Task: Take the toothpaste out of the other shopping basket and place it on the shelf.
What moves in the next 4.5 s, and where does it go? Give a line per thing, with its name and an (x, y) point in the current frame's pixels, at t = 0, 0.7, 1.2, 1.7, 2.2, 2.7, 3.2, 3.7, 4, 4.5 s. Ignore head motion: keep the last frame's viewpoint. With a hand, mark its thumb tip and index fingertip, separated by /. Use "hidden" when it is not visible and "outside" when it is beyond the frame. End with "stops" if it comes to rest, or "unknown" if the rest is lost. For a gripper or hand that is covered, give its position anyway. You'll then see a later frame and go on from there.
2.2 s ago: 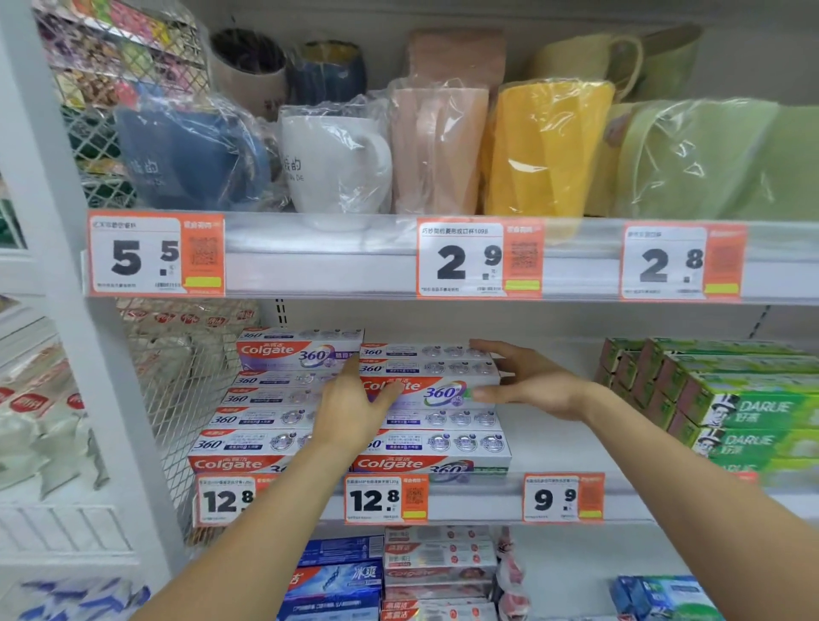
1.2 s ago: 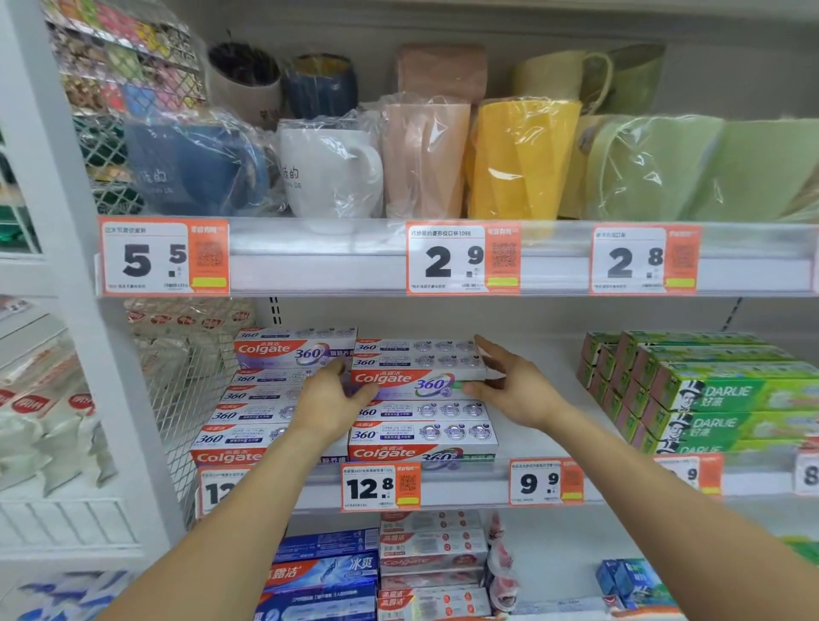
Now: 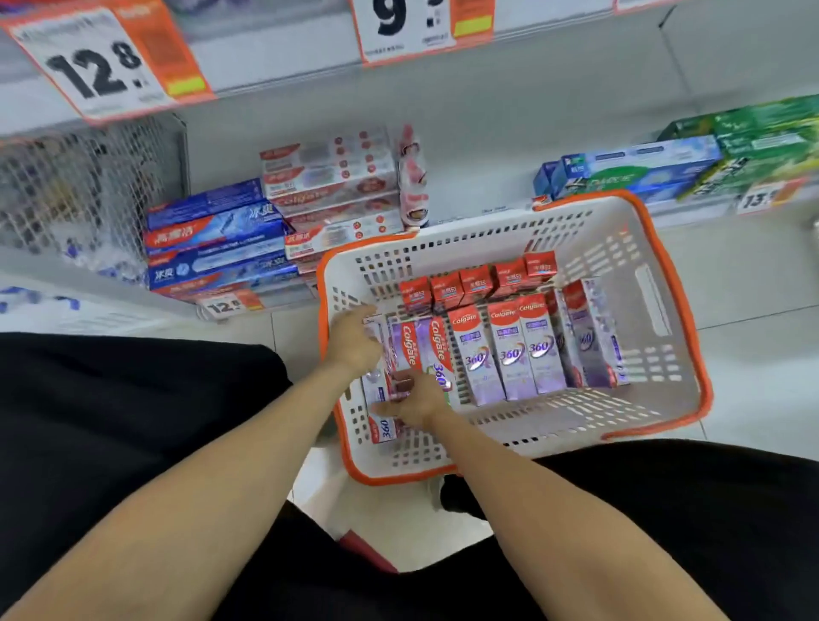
Colgate 360 toothpaste box with purple label: (377, 388) (379, 377) (402, 366) (422, 364) (434, 368) (306, 312) outside outside outside outside
Colgate 360 toothpaste box with purple label: hidden (404, 377) (464, 359) (471, 361) (468, 360) (358, 322) outside hidden hidden outside
left hand: (366, 342)/(370, 309) (380, 347)/(371, 320) (411, 371)/(402, 364) (432, 378)/(420, 372) (433, 371)/(440, 366) (359, 330)/(354, 292) (146, 269)/(156, 182) outside outside outside
right hand: (374, 411)/(394, 385) (397, 398)/(417, 373) (459, 384)/(474, 368) (442, 359)/(468, 358) (457, 374)/(461, 361) (343, 276)/(361, 273) (163, 172)/(222, 62) unknown

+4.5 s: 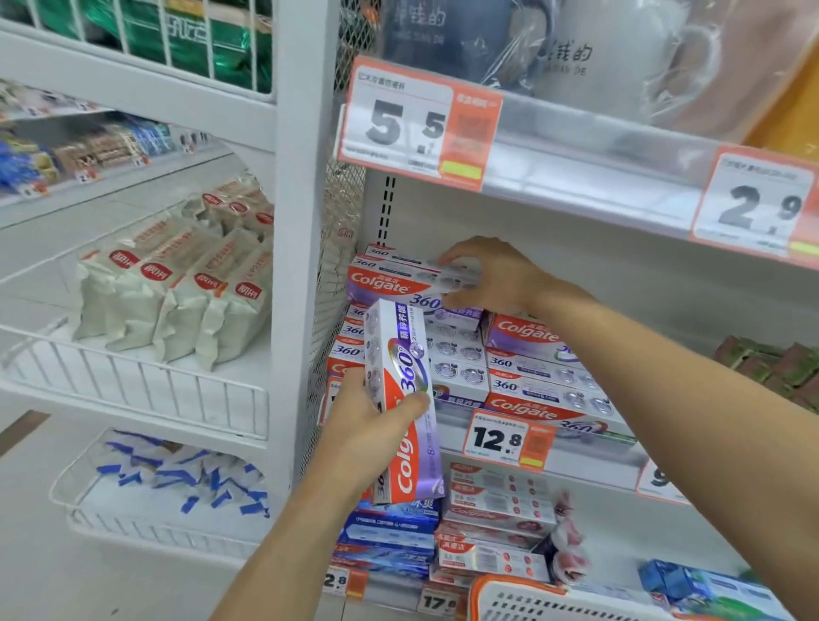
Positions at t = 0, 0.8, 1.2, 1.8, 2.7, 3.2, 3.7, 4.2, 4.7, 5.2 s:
Colgate 360 toothpaste box with purple label: (403, 399) (415, 399) (433, 373) (400, 304) (403, 303) (401, 300) stops
Colgate 360 toothpaste box with purple label: (412, 291) (411, 285) (402, 277) stops
left hand: (424, 388)/(397, 374) (437, 390)/(410, 364) (455, 408)/(432, 346) (404, 351)/(349, 310) (400, 353)/(355, 322) (400, 353)/(355, 324) (399, 355)/(364, 330) (535, 495)/(529, 487) outside outside
right hand: (443, 301)/(437, 265) (451, 303)/(430, 267) (447, 391)/(417, 350) (423, 297)/(431, 275) (430, 320)/(417, 267) (415, 320)/(425, 273) (416, 319)/(426, 273) (615, 537)/(625, 541) outside outside

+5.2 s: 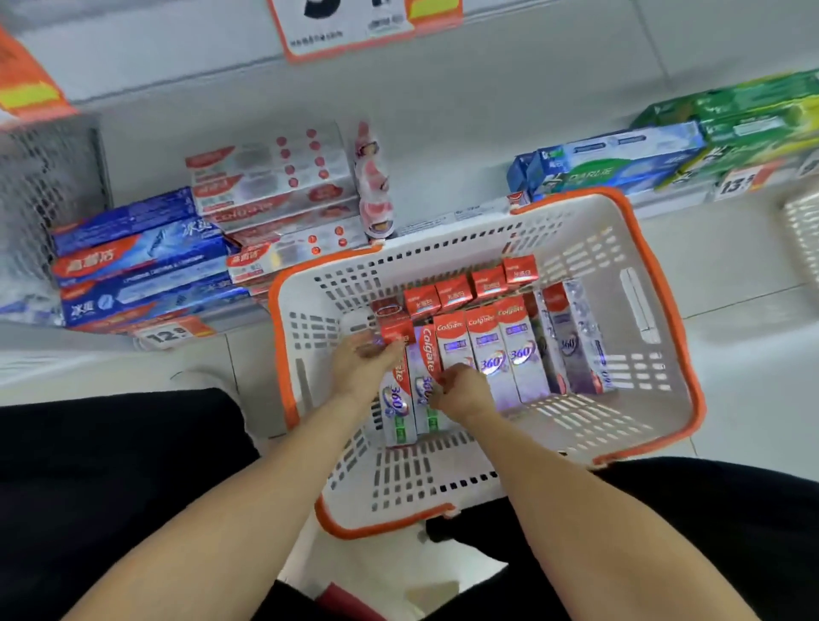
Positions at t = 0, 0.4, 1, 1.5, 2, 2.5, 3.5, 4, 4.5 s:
Colgate 360 toothpaste box with green label: (395, 399) (393, 387) (391, 404) (410, 397) (394, 399) (368, 310) outside outside outside
Colgate 360 toothpaste box with green label: (429, 380) (423, 373) (424, 383) (441, 370) (535, 349) (470, 277) hidden outside outside
left hand: (402, 351)/(386, 340) (392, 365)/(380, 352) (403, 401)/(392, 394) (423, 384)/(422, 387) (422, 444)/(399, 390) (386, 378)/(369, 293) outside outside outside
right hand: (432, 396)/(441, 397) (405, 406)/(441, 380) (409, 409)/(438, 386) (421, 383)/(447, 374) (533, 370)/(530, 357) (460, 350)/(444, 289) unknown

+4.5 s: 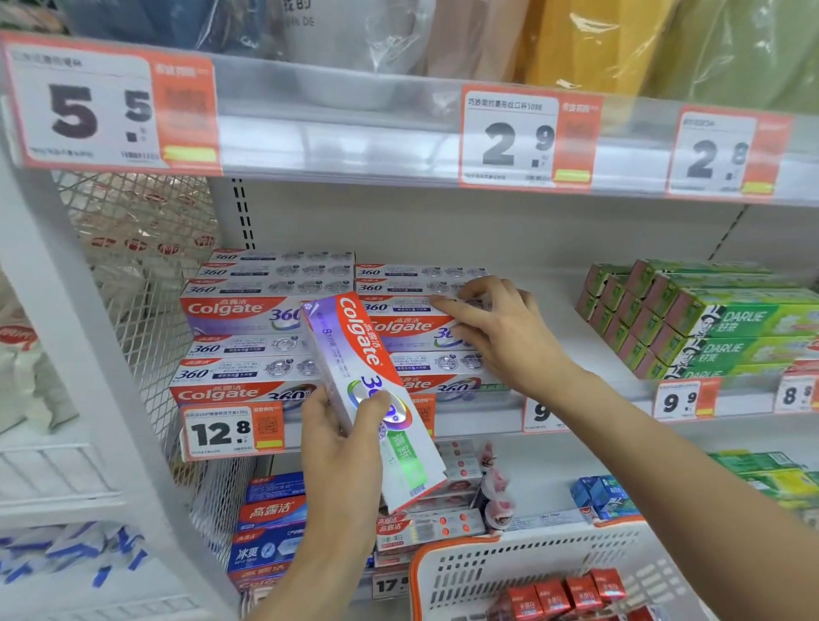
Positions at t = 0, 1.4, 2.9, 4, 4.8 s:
Colgate 360 toothpaste box with green label: (375, 399) (476, 424) (483, 367) (438, 343) (431, 344)
Colgate 360 toothpaste box with green label: (420, 324) (434, 311) stops
left hand: (384, 391)/(364, 375) (467, 442)/(463, 410) (441, 377)/(424, 360) (383, 375)/(360, 320) (391, 370)/(337, 320)
right hand: (457, 321)/(439, 299) (515, 333)/(507, 327) (602, 369)/(583, 333) (485, 367)/(510, 305) (501, 368)/(538, 304)

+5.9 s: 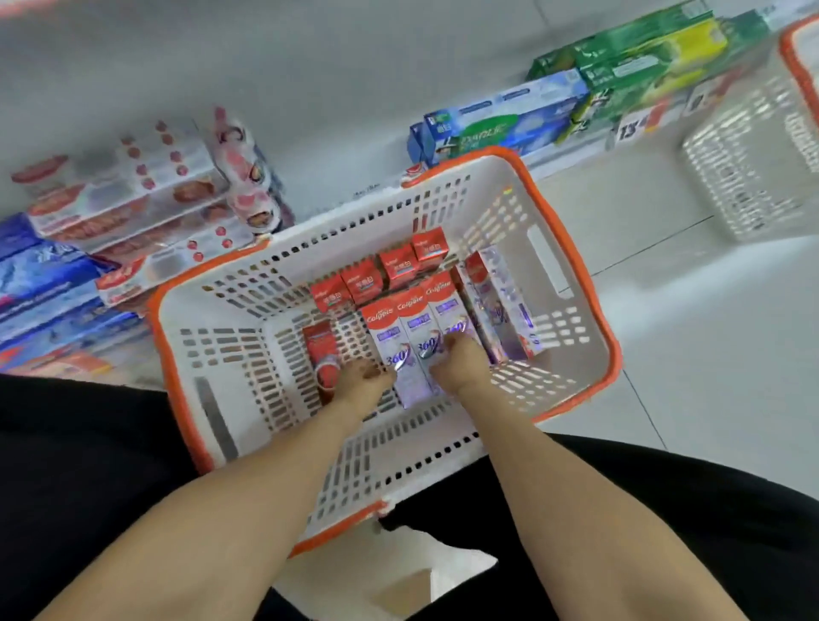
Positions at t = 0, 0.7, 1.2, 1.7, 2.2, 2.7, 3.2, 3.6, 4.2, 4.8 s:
Colgate 360 toothpaste box with purple label: (395, 352) (399, 352) (337, 387) (357, 372) outside outside hidden hidden hidden hidden
Colgate 360 toothpaste box with purple label: (425, 338) (427, 340) (401, 354) (422, 350) (266, 247) (148, 243) outside outside outside hidden
left hand: (397, 375)/(389, 382) (415, 356)/(399, 356) (355, 390)/(345, 378) (366, 375)/(373, 355) (116, 356)/(114, 245) outside unknown
right hand: (442, 365)/(443, 358) (442, 360)/(442, 348) (388, 386)/(414, 355) (412, 383)/(432, 363) (206, 393)/(157, 342) outside unknown

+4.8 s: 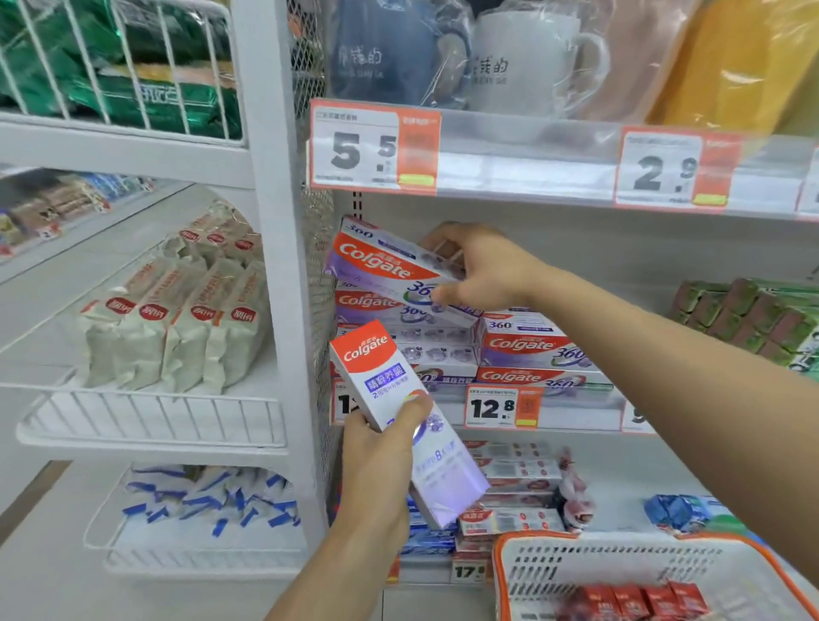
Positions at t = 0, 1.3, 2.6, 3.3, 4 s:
Colgate 360 toothpaste box with purple label: (408, 424) (455, 403) (525, 445) (559, 536) (500, 401)
Colgate 360 toothpaste box with purple label: (407, 274) (395, 314) stops
left hand: (426, 399)/(411, 395) (469, 399)/(460, 383) (486, 413)/(463, 388) (568, 504)/(527, 463) (432, 389)/(434, 348)
right hand: (433, 297)/(423, 251) (499, 421)/(477, 409) (610, 494)/(586, 448) (595, 463)/(568, 431) (558, 439)/(571, 385)

